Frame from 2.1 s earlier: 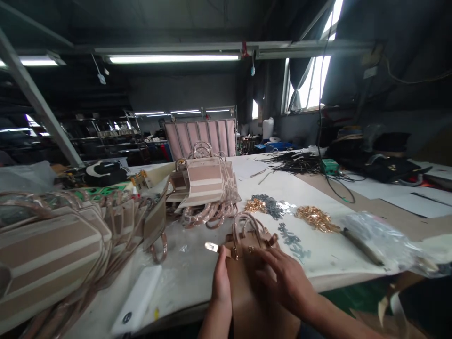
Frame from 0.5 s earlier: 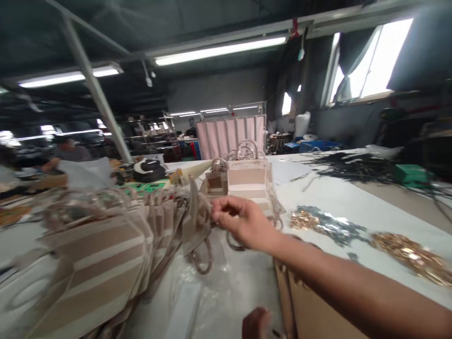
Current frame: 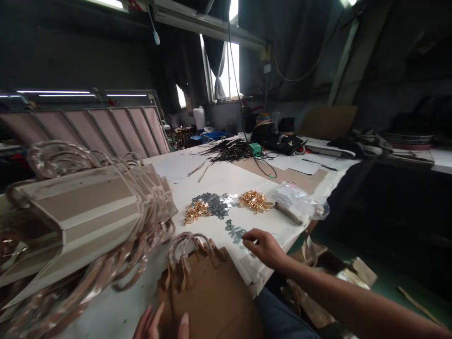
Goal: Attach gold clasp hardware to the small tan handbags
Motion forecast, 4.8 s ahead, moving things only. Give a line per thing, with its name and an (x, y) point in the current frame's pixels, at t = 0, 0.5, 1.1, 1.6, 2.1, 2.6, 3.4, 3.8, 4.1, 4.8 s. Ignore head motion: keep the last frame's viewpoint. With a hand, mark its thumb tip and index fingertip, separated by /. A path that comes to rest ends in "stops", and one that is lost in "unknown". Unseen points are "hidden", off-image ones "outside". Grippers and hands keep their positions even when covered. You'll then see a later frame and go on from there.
small tan handbag: (183, 333) (217, 297) outside outside outside outside outside outside outside (211, 331)
gold strap guide: hidden hidden (199, 288) (193, 290) (190, 298) (186, 301) (182, 303) (181, 302) (181, 302) (177, 306)
right hand: (245, 241)/(242, 239) (248, 204)/(246, 202) (201, 276)/(200, 281) (195, 290)/(199, 282) (190, 301)/(192, 294) (187, 306)/(189, 300) (187, 304)/(185, 303) (189, 304)/(184, 307) (185, 308)/(187, 304) (218, 266)/(217, 267)

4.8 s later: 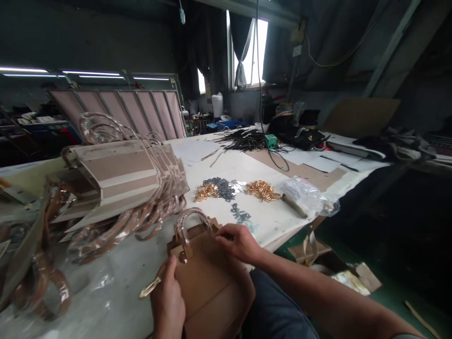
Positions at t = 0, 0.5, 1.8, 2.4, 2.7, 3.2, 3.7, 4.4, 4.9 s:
small tan handbag: (208, 282) (210, 276) (206, 287) (212, 286) (214, 288) stops
gold strap guide: hidden hidden (212, 251) (223, 230) (221, 236) (220, 240) (219, 240) (220, 237) (224, 233)
left hand: (176, 255)/(178, 255) (184, 255)/(171, 245) (210, 222)/(214, 221) (213, 240)/(210, 232) (214, 240)/(207, 235) (214, 239)/(207, 239) (214, 239)/(208, 234) (214, 238)/(209, 231) (216, 238)/(214, 232)
right hand: (220, 236)/(218, 237) (262, 198)/(261, 199) (214, 252)/(208, 246) (224, 230)/(221, 228) (224, 237)/(220, 234) (225, 243)/(220, 239) (226, 243)/(221, 240) (228, 242)/(221, 240) (229, 241)/(219, 230)

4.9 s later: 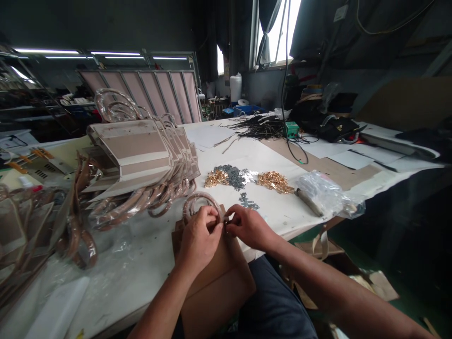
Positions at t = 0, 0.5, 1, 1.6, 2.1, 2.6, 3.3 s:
small tan handbag: (213, 273) (205, 274) (207, 264) (205, 256) (203, 266) (199, 286) (202, 280)
gold strap guide: (227, 220) (220, 220) (208, 221) hidden hidden hidden hidden
gold turn-lock clasp: hidden hidden hidden hidden (197, 220) (188, 246) (187, 244)
left hand: (219, 224)/(217, 218) (211, 223)/(208, 216) (196, 251)/(201, 241) (197, 255)/(201, 254) (192, 250)/(197, 246) (186, 246)/(192, 240) (185, 246)/(189, 242)
right hand: (231, 228)/(223, 217) (217, 232)/(222, 222) (206, 210)/(209, 212) (225, 186)/(225, 185) (201, 217)/(202, 218) (186, 252)/(190, 246) (189, 246)/(193, 247)

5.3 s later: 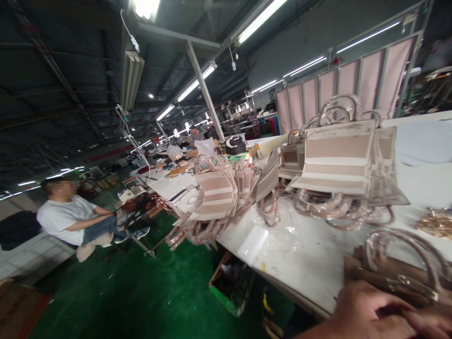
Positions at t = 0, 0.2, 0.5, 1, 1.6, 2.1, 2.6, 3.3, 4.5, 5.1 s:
small tan handbag: (399, 287) (407, 289) (404, 288) (438, 316) outside (413, 291) (434, 311) outside stops
gold turn-lock clasp: hidden (399, 306) (402, 310) (406, 317) (397, 279) (401, 304) (412, 313) (404, 285) (411, 293) (405, 287)
left hand: outside/(424, 307) (428, 327)/(432, 305) (416, 323)/(422, 301) (400, 305)/(397, 301) (400, 287)/(397, 278) (412, 315)/(404, 302) (398, 300)/(405, 301) (404, 293)/(391, 275) (405, 296)/(401, 297) (401, 288)/(392, 284)

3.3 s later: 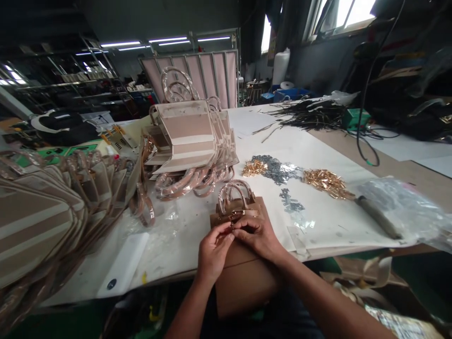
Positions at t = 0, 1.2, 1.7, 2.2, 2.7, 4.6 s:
small tan handbag: (244, 260) (244, 260) (244, 260) (244, 259) (244, 259) (223, 234)
left hand: (233, 233)/(230, 223) (234, 235)/(233, 236) (230, 232)/(229, 230) (231, 231)/(231, 230) (230, 229)/(232, 229) (220, 241)/(217, 226)

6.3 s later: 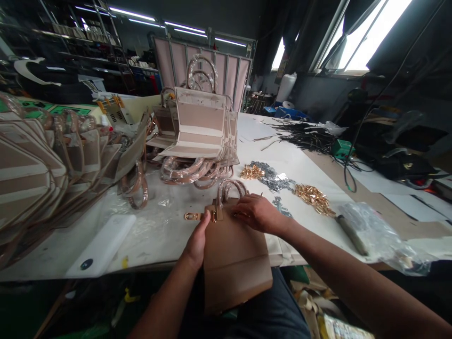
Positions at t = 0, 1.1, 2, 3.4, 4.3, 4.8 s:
small tan handbag: (237, 252) (234, 251) (234, 250) (234, 255) (224, 237) (236, 259)
gold strap guide: (214, 216) (213, 216) (214, 214) (213, 218) (211, 228) (211, 218)
left hand: (210, 212)/(223, 211) (210, 210)/(226, 210) (210, 209)/(224, 207) (211, 211)/(226, 211) (201, 220)/(224, 218) (210, 210)/(227, 210)
right hand: (236, 215)/(234, 215) (234, 216)/(232, 216) (237, 213)/(231, 211) (233, 220)/(231, 218) (227, 228)/(229, 228) (233, 219)/(231, 222)

